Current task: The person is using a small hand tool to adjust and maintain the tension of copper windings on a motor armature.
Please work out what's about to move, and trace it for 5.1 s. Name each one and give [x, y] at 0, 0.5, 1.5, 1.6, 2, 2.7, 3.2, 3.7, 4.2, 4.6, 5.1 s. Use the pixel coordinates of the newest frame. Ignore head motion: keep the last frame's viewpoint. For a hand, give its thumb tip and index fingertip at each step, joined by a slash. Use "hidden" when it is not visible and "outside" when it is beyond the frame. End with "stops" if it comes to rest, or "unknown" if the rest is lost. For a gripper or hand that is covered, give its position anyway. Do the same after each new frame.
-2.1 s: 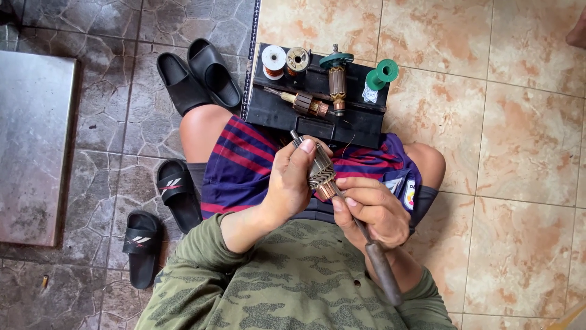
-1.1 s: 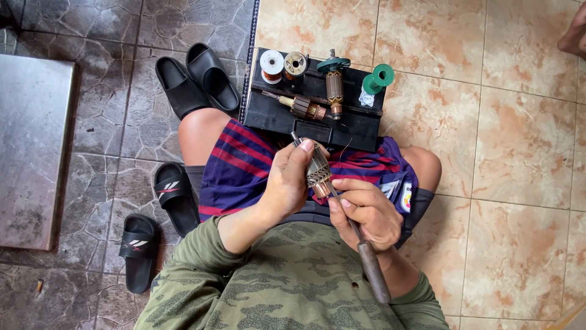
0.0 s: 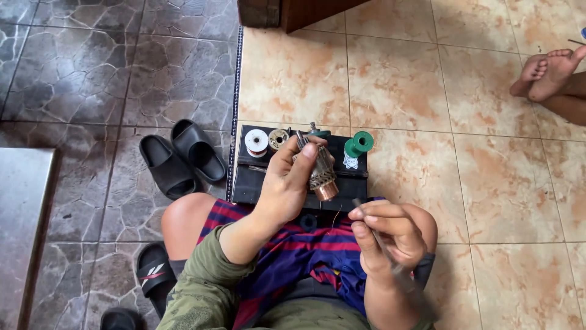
grey motor armature with copper commutator: [320, 171] [302, 157] [304, 159] [307, 159] [308, 161] stops
slim metal hand tool with dark handle: [396, 266] [350, 227] [357, 230] [347, 229] [340, 227] [344, 230] [348, 227] [382, 236] [357, 238] [344, 237] [341, 231]
left hand: [311, 148]/[324, 144] [290, 134]/[305, 131] [291, 134]/[304, 132] [295, 136]/[304, 134] [295, 135]/[308, 134] [296, 135]/[309, 134] [301, 136]/[309, 132] [297, 142]/[315, 141] [302, 145]/[310, 142] [294, 139]/[306, 140] [295, 139]/[307, 140]
right hand: [355, 225]/[371, 224] [320, 195]/[329, 190] [321, 193]/[332, 195] [318, 190]/[327, 193] [314, 183]/[320, 185] [314, 186]/[319, 188] [316, 185]/[321, 190] [346, 207]/[357, 208] [320, 205]/[335, 206] [315, 201]/[325, 205] [316, 193]/[324, 200]

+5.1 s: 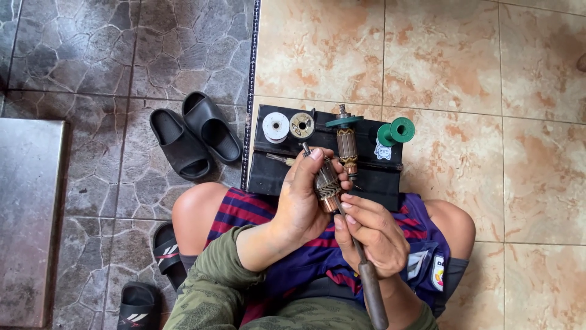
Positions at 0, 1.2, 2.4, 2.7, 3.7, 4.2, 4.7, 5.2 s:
grey motor armature with copper commutator: [326, 182] [323, 181] [319, 182] [321, 182] [325, 166] [323, 175] stops
slim metal hand tool with dark handle: [364, 263] [407, 265] [362, 264] [369, 263] [366, 259] [394, 262] [379, 264] [371, 265]
left hand: [316, 153]/[328, 153] [320, 157]/[331, 154] [313, 158]/[323, 153] [318, 159]/[328, 155] [336, 166]/[333, 138] [336, 168]/[331, 146] [340, 172]/[334, 148] [332, 162]/[327, 143]
right hand: [337, 215]/[346, 226] [360, 222]/[377, 235] [333, 216]/[343, 227] [335, 216]/[348, 227] [336, 208]/[343, 215] [355, 214]/[365, 218] [342, 216]/[352, 219] [338, 213]/[346, 220]

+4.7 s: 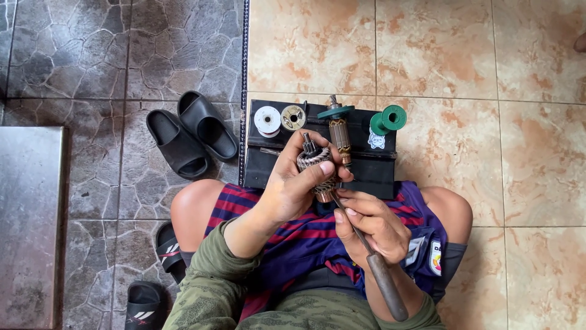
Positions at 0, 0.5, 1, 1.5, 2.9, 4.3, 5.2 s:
grey motor armature with copper commutator: [318, 171] [316, 168] [317, 169] [315, 173] [304, 166] [320, 177] [343, 162]
slim metal hand tool with dark handle: [372, 255] [363, 256] [400, 256] [372, 255] hidden hidden hidden
left hand: [330, 165]/[324, 142] [322, 156]/[317, 137] [323, 156]/[319, 137] [320, 162]/[319, 143] [307, 149]/[300, 145] [337, 173]/[313, 170] [315, 180]/[318, 141]
right hand: [334, 209]/[344, 211] [330, 206]/[338, 212] [357, 207]/[368, 214] [331, 207]/[343, 210] [379, 187]/[383, 185] [365, 163]/[373, 153] [337, 178]/[343, 163]

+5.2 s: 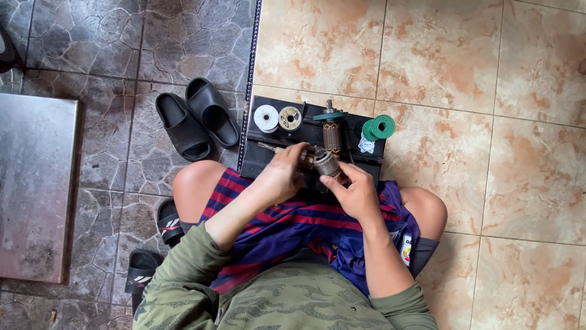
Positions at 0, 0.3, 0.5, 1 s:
grey motor armature with copper commutator: [327, 165] [335, 157] [333, 158] [325, 152]
brown motor armature with cream shaft sleeve: [299, 156] [301, 158] [300, 157] [296, 171]
left hand: [300, 178]/[307, 142] [299, 154]/[306, 143] [299, 155]/[305, 146] [293, 170]/[298, 160]
right hand: [319, 179]/[327, 166] [329, 169]/[336, 163] [326, 171]/[335, 162] [322, 167]/[334, 147]

